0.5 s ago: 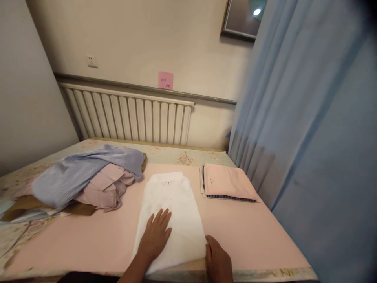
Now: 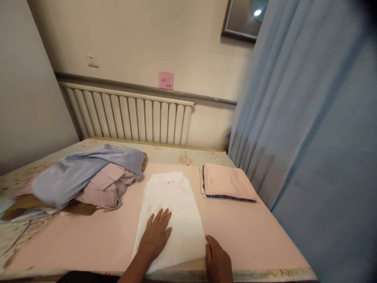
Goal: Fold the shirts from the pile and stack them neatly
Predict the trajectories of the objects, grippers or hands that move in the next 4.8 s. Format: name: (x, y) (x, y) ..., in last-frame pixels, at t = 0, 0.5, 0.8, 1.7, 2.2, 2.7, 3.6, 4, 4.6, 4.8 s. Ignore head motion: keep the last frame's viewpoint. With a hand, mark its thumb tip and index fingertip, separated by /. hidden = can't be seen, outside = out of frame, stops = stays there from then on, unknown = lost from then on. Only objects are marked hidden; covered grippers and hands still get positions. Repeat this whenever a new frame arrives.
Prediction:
white collared shirt: (171, 220) (170, 219) (170, 219) (170, 219) (170, 219) (170, 219) (169, 213) (172, 224) (175, 245) (175, 224)
right hand: (210, 245)/(206, 236) (213, 238)/(210, 231) (188, 225)/(186, 214) (192, 238)/(189, 221) (204, 257)/(196, 242) (205, 244)/(198, 232) (191, 218)/(185, 206) (197, 227)/(191, 217) (203, 241)/(200, 246) (198, 217)/(198, 224)

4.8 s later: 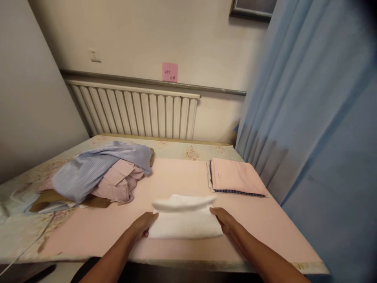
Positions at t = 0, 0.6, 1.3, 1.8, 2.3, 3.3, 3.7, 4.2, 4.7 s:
white collared shirt: (185, 219) (187, 213) (188, 222) (182, 217) (182, 210) (183, 212) (182, 212) (185, 214) (185, 214)
left hand: (161, 216)/(158, 223) (160, 219)/(155, 223) (154, 231)/(157, 224) (152, 231)/(153, 226) (151, 222)/(152, 217) (153, 220)/(153, 217) (188, 213)/(188, 201) (190, 216)/(190, 204) (184, 214)/(185, 203)
right hand: (208, 212)/(207, 219) (216, 215)/(218, 222) (221, 229)/(222, 219) (213, 217)/(213, 208) (213, 207)/(210, 200) (215, 217)/(212, 208) (215, 216)/(212, 208) (207, 217)/(204, 206) (192, 218)/(190, 208)

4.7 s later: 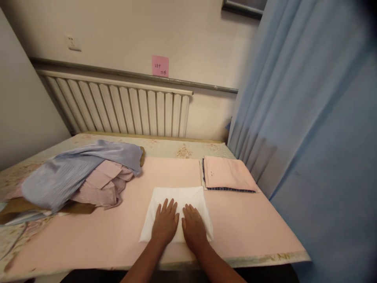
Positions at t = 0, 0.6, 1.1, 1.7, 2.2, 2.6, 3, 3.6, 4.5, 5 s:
left hand: (176, 214)/(177, 203) (168, 212)/(166, 200) (165, 213)/(164, 201) (164, 214)/(162, 203) (163, 214)/(162, 202) (163, 212)/(162, 200) (159, 206)/(158, 196) stops
right hand: (185, 219)/(182, 208) (195, 218)/(196, 207) stops

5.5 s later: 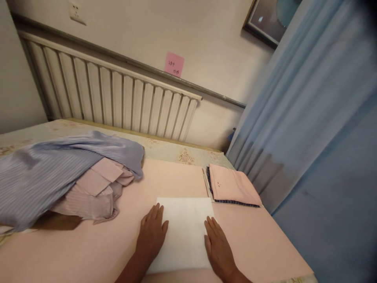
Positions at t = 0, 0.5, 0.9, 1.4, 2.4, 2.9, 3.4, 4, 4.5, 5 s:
left hand: (164, 220)/(163, 208) (164, 220)/(162, 208) (164, 220)/(163, 208) (164, 220)/(163, 208) (164, 219)/(163, 208) (164, 220)/(163, 208) (163, 220)/(163, 208) (160, 217)/(158, 204) (157, 212)/(157, 214) (163, 211)/(163, 212)

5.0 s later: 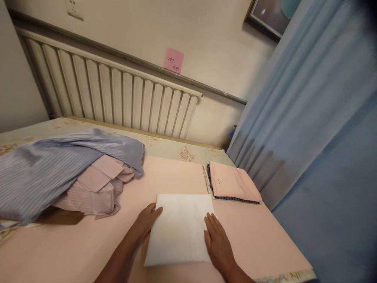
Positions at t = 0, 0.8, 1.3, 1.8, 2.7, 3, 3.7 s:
white collared shirt: (183, 228) (185, 228) (182, 226) (171, 221) (176, 221) stops
left hand: (163, 207)/(163, 208) (162, 211)/(164, 203) (156, 214)/(159, 199) (149, 210)/(150, 200) stops
right hand: (207, 232)/(204, 218) (216, 225)/(218, 214) (211, 209)/(210, 201) (187, 208)/(185, 198) (193, 190)/(193, 191) (195, 190)/(193, 189) (178, 208)/(176, 199)

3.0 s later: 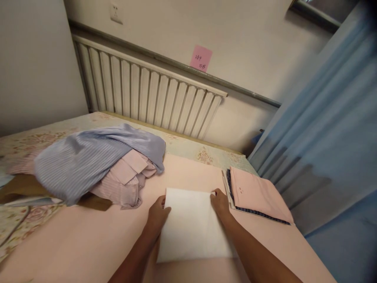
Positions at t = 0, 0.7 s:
right hand: (215, 195)/(212, 193) (197, 211)/(195, 201)

